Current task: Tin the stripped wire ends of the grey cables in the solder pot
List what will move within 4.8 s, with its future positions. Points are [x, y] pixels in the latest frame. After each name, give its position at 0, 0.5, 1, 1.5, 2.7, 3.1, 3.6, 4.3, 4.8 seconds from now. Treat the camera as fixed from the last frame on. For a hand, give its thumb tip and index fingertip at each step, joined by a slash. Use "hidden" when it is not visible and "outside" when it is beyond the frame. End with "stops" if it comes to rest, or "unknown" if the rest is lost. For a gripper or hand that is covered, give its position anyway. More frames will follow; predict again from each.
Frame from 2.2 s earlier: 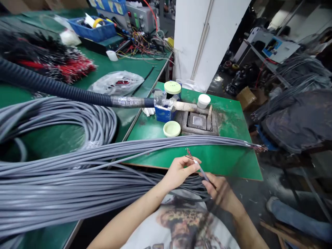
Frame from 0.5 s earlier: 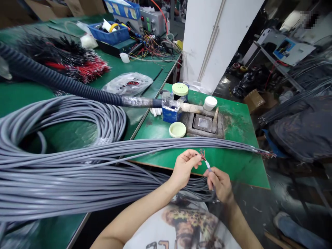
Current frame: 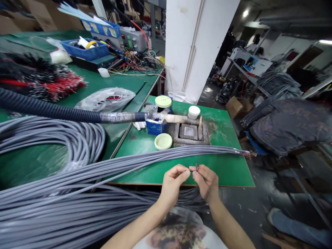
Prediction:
grey cable with stripped wire ends: [197, 169] [191, 161] [194, 166] [194, 164] [206, 159] [197, 165] [198, 162] [206, 157] [203, 161]
left hand: [189, 172]/[188, 175] [185, 172]/[183, 174] [178, 170]/[177, 173] [177, 171]/[175, 174] [177, 170]/[176, 173] [177, 170]/[176, 173] [178, 170]/[175, 173] [177, 169]/[176, 173] [177, 167]/[176, 170]
right hand: [195, 173]/[189, 172] [188, 162]/[186, 167] [167, 137]/[170, 140] [167, 135]/[170, 138] [186, 128]/[188, 132] [167, 136]/[170, 139] [172, 133]/[175, 134] [192, 129]/[194, 130] [189, 135]/[191, 141]

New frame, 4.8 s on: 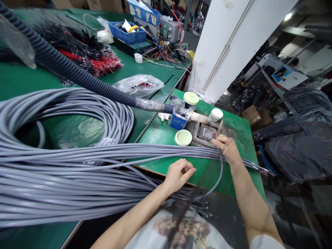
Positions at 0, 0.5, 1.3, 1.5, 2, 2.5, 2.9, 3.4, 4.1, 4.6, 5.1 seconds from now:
grey cable with stripped wire ends: [222, 169] [212, 187] [207, 189] [210, 192] [204, 194] [201, 194] [198, 192] [225, 171] [216, 151] [209, 151] [227, 148]
left hand: [194, 168]/[192, 171] [197, 161]/[197, 161] [207, 175]/[208, 179] [211, 182]/[210, 185] [205, 180]/[207, 182] [201, 178]/[201, 178] [194, 169]/[196, 169] [195, 172]/[196, 167] [191, 171]/[194, 170] stops
right hand: [212, 139]/[212, 146] [201, 165]/[199, 170] [209, 171]/[206, 167] [208, 168]/[206, 170] [218, 162]/[217, 163] [202, 164]/[201, 167] [204, 176]/[200, 170] [211, 158]/[207, 151] [196, 129]/[193, 129] [189, 127]/[188, 129] [219, 124]/[217, 126]

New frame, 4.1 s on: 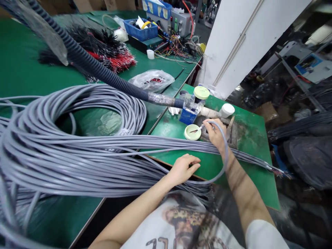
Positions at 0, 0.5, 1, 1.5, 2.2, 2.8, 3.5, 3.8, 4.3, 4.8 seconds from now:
grey cable with stripped wire ends: [226, 147] [218, 147] [238, 144] [233, 145] [213, 173] [215, 185] [215, 189] [215, 195] [212, 192] [206, 188]
left hand: [200, 165]/[202, 164] [199, 164]/[201, 164] [199, 165]/[201, 162] [199, 165]/[201, 162] [207, 163]/[212, 160] [209, 171]/[213, 171] [210, 171]/[211, 178] [211, 173]/[215, 180] [205, 166]/[202, 166] [207, 159]/[204, 157]
right hand: [206, 123]/[203, 123] [199, 122]/[198, 124] [231, 120]/[229, 121] [230, 121]/[228, 123] [214, 178]/[213, 173] [215, 193]/[215, 187] [219, 190]/[213, 184] [213, 183]/[201, 192] [208, 174]/[204, 183] [201, 173]/[197, 181]

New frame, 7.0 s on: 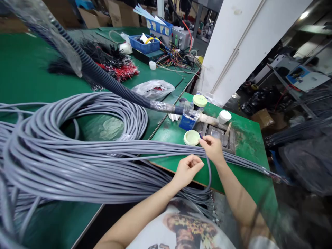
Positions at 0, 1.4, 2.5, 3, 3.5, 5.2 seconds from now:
grey cable with stripped wire ends: [210, 169] [229, 162] [219, 179] [217, 192] [242, 228] hidden
left hand: [204, 163]/[200, 165] [201, 168]/[200, 170] [207, 171]/[207, 164] [210, 169]/[206, 174] [206, 163]/[206, 160] [222, 184]/[219, 188]
right hand: [200, 140]/[201, 145] [223, 134]/[223, 136] [211, 161]/[211, 156] [207, 177]/[205, 166] [249, 232]/outside [218, 194]/[218, 207]

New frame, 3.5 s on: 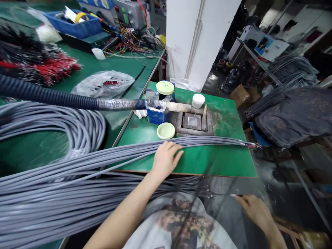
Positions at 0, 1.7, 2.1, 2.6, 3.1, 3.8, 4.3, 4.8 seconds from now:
grey cable with stripped wire ends: hidden [199, 176] [194, 172] [191, 170] [190, 170] [202, 184] [198, 162] [194, 161]
left hand: [183, 153]/[184, 150] [198, 170]/[197, 173] [187, 159]/[186, 159] [185, 162]/[184, 162] [184, 157]/[184, 157] [197, 170]/[197, 170] [191, 161]/[189, 162] [185, 160]/[184, 163]
right hand: [234, 197]/[241, 209] [197, 179]/[200, 190] [193, 175]/[197, 187] [190, 172]/[193, 183] [189, 173]/[192, 180] [197, 163]/[190, 166] [194, 164]/[192, 165] [190, 160]/[190, 163]

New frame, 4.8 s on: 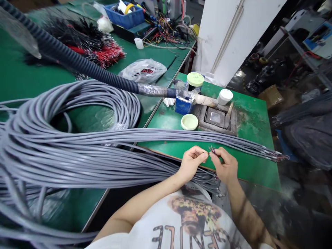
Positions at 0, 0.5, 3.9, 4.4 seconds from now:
left hand: [208, 154]/[205, 156] [200, 152]/[201, 154] unknown
right hand: [212, 154]/[211, 157] [198, 121]/[200, 126] [214, 139]/[215, 137] [213, 137]/[213, 136]

